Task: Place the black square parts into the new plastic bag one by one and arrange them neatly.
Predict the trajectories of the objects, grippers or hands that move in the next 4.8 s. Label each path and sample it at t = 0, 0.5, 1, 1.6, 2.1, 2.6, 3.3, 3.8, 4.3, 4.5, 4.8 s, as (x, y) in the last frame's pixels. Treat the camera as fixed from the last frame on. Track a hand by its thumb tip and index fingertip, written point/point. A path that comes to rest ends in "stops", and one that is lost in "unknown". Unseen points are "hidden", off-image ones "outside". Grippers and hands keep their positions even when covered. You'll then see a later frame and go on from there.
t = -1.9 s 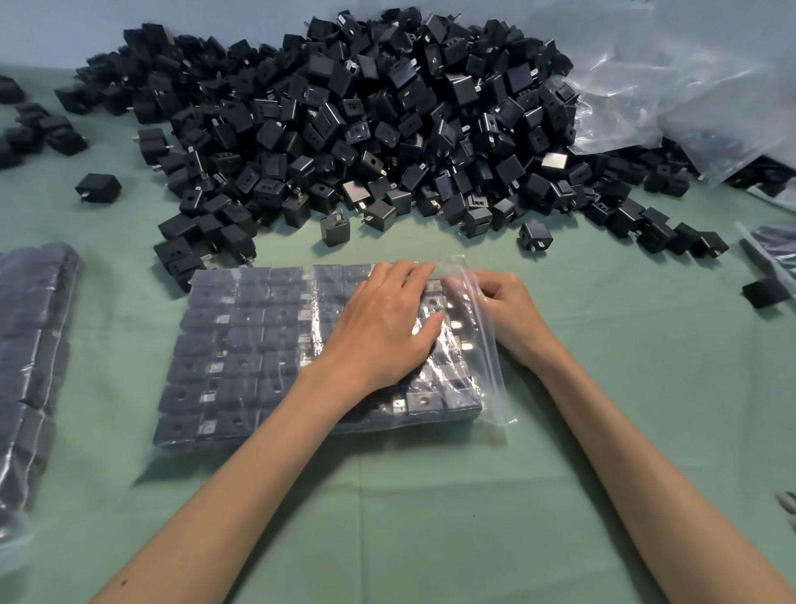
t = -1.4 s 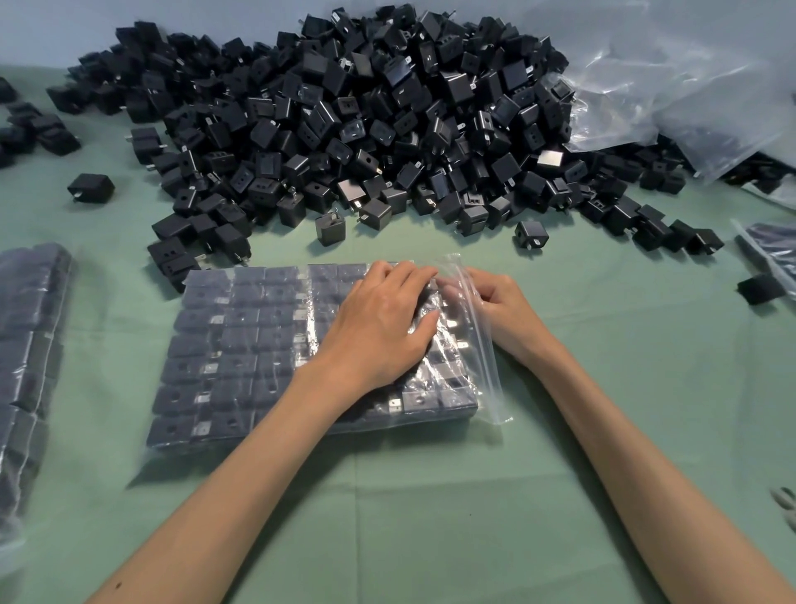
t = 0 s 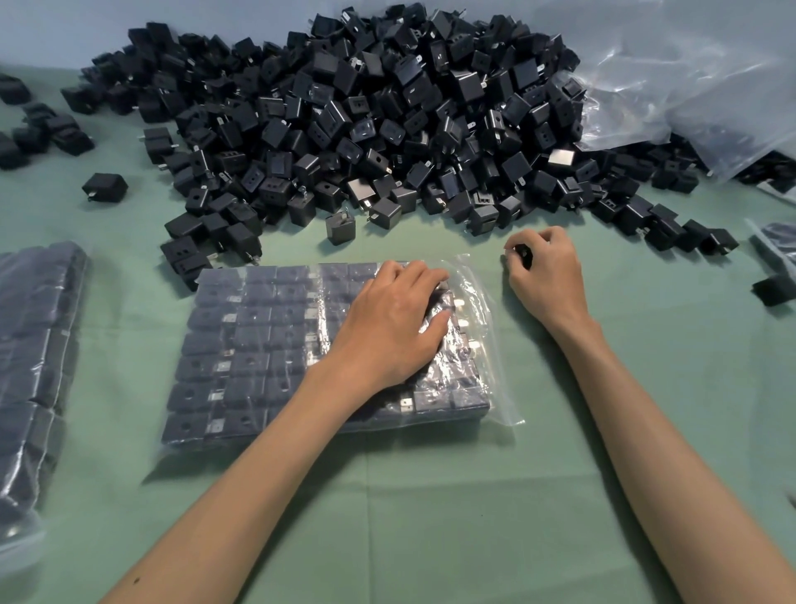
black square charger plug: (522, 255) (519, 258) (501, 280) (504, 272) (489, 267) (462, 267) (455, 269) (453, 269) stops
left hand: (448, 305)/(443, 270) (450, 306)/(444, 270) (449, 306)/(441, 268) (447, 305)/(441, 265) (448, 304)/(437, 260) (442, 298)/(434, 263) (437, 295)/(436, 265) (437, 297)/(437, 267) (442, 297)/(434, 256) (438, 297)/(425, 243) (433, 293)/(431, 253)
right hand: (509, 250)/(506, 246) (509, 252)/(503, 258) (483, 286)/(474, 292) (462, 272)/(477, 294) (477, 270)/(463, 261) (454, 280)/(447, 262) (449, 278)/(452, 258) (450, 272)/(455, 255) (453, 269)/(462, 265) (458, 266)/(461, 258) (455, 273)/(456, 256)

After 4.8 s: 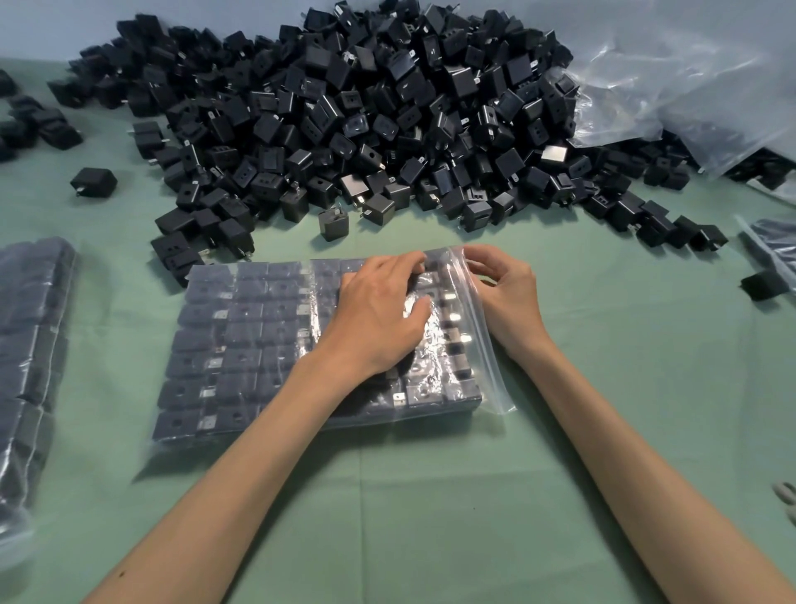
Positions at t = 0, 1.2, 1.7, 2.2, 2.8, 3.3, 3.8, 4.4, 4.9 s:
black square charger plug: (442, 262) (442, 265) (444, 266) (433, 262) (431, 262) (430, 261) (428, 262) stops
left hand: (426, 289)/(424, 248) (425, 275)/(419, 235) (423, 274)/(417, 238) (422, 272)/(419, 233) (411, 270)/(422, 232) (412, 269)/(422, 226) (414, 273)/(425, 230) (413, 274)/(423, 243) (409, 272)/(424, 243)
right hand: (448, 269)/(449, 252) (450, 259)/(437, 251) (455, 272)/(443, 263) (435, 275)/(443, 262) (435, 254)/(442, 288) (434, 253)/(432, 284) (424, 257)/(425, 272) (425, 258)/(422, 261) (427, 264)/(430, 266)

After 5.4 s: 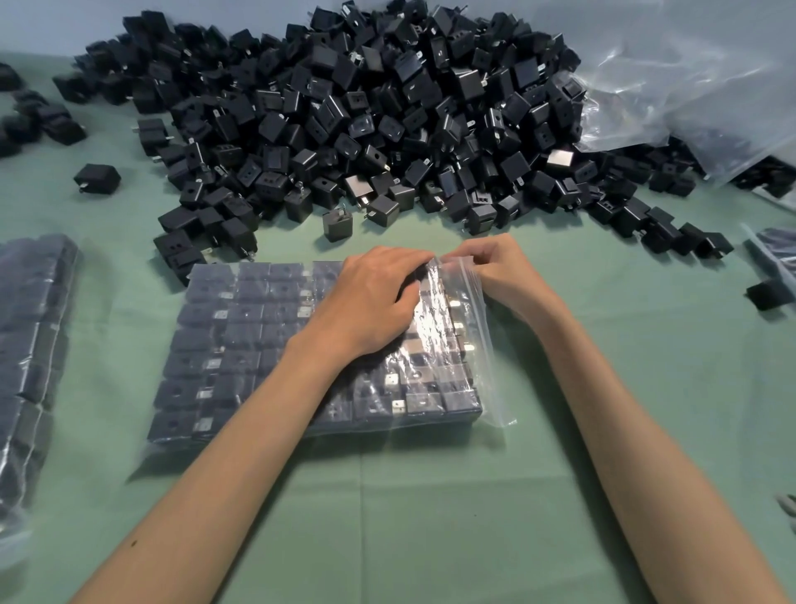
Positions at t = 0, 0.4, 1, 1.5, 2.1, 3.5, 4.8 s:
black square charger plug: (480, 218) (480, 218) (480, 218) (480, 218) (480, 218) (480, 218) (481, 318)
left hand: (413, 276)/(431, 246) (414, 279)/(429, 249) (418, 279)/(431, 250) (426, 281)/(433, 248) (429, 294)/(418, 246) (287, 254)/(284, 263) (288, 251)/(285, 260)
right hand: (435, 268)/(435, 267) (438, 267)/(435, 267) (435, 268)/(438, 269) (437, 262)/(441, 263) (478, 262)/(453, 298) (495, 250)/(489, 270) (461, 321)/(458, 324)

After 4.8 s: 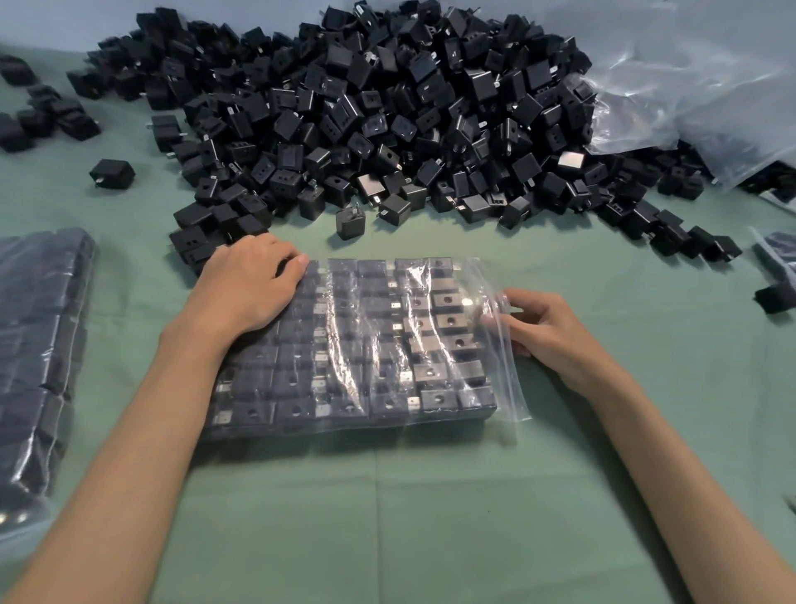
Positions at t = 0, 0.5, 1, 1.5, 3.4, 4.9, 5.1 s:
clear zip bag filled with black parts: (346, 344) (346, 343) (345, 343) (341, 343) (334, 344) (331, 339) (330, 339)
black square charger plug: (495, 316) (492, 317) (483, 316) (481, 314) hidden hidden (364, 315)
left hand: (303, 248)/(299, 257) (303, 247)/(299, 256) (306, 250)/(302, 255) (461, 287)/(424, 319) (499, 309)/(489, 320) (499, 307)/(489, 322) (504, 303)/(491, 320)
right hand: (475, 319)/(472, 322) (483, 316)/(469, 305) (474, 335)/(460, 283) (463, 338)/(454, 286) (474, 340)/(490, 374) unknown

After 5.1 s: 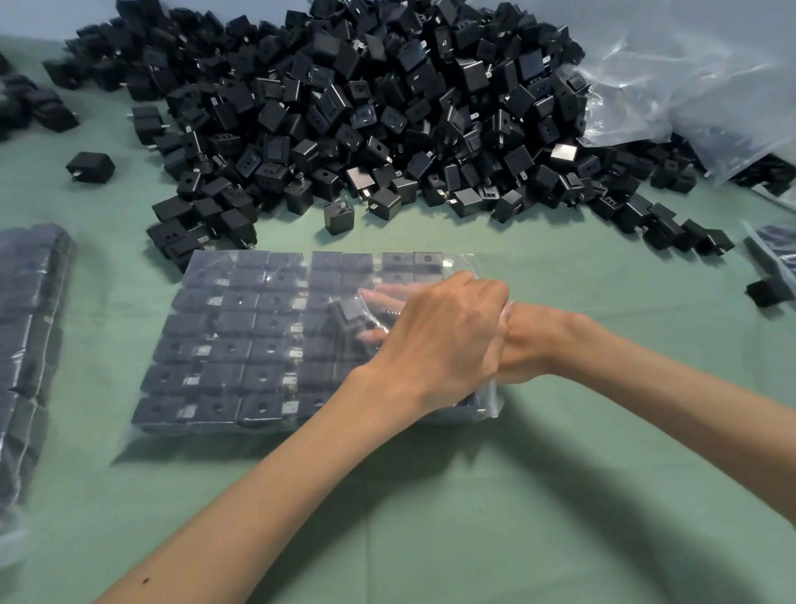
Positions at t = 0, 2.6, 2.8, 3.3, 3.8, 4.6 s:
clear zip bag filled with black parts: (317, 338) (329, 335) (331, 334) (333, 335) (329, 334) (331, 350)
black square charger plug: (351, 313) (334, 312) stops
left hand: (495, 300)/(482, 317) (498, 319)/(481, 326) (514, 354)/(492, 348) (508, 269)/(498, 251) (481, 251)/(453, 263) (479, 269)/(476, 264)
right hand: (462, 359)/(474, 371) (518, 335)/(486, 311) (522, 364)/(520, 395) (495, 411)/(495, 436) (492, 371)/(482, 421) (474, 279)/(488, 325)

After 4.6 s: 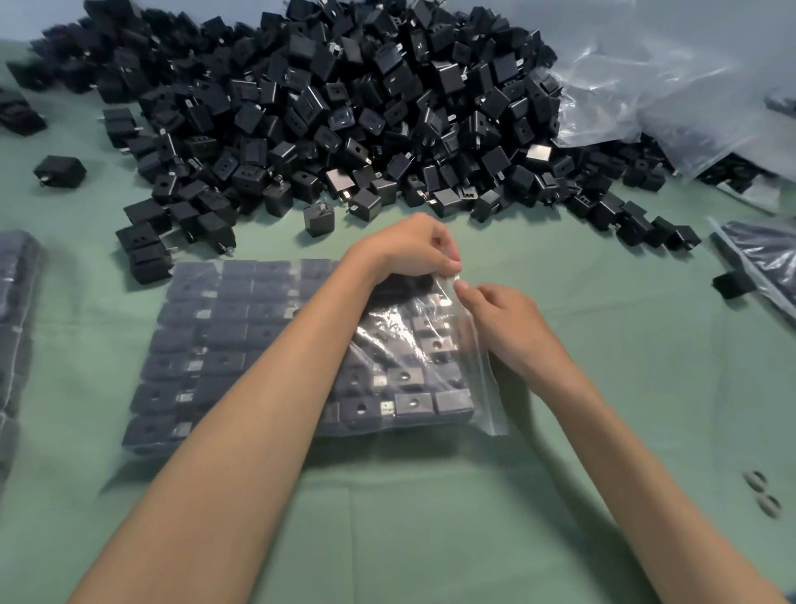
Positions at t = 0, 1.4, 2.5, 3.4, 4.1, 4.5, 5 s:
clear zip bag filled with black parts: (313, 351) (314, 355) (310, 356) (316, 352) (348, 360) (369, 424) (404, 431)
left hand: (459, 268)/(455, 263) (469, 270)/(432, 269) (458, 281)/(454, 270) (185, 272)/(178, 259) (261, 243)/(246, 234) (388, 233)/(373, 260) (331, 269)/(326, 267)
right hand: (454, 278)/(468, 322) (469, 296)/(473, 330) (470, 346)/(486, 380) (435, 263)/(446, 313) (429, 236)/(443, 263) (363, 254)/(396, 275) (338, 256)/(364, 276)

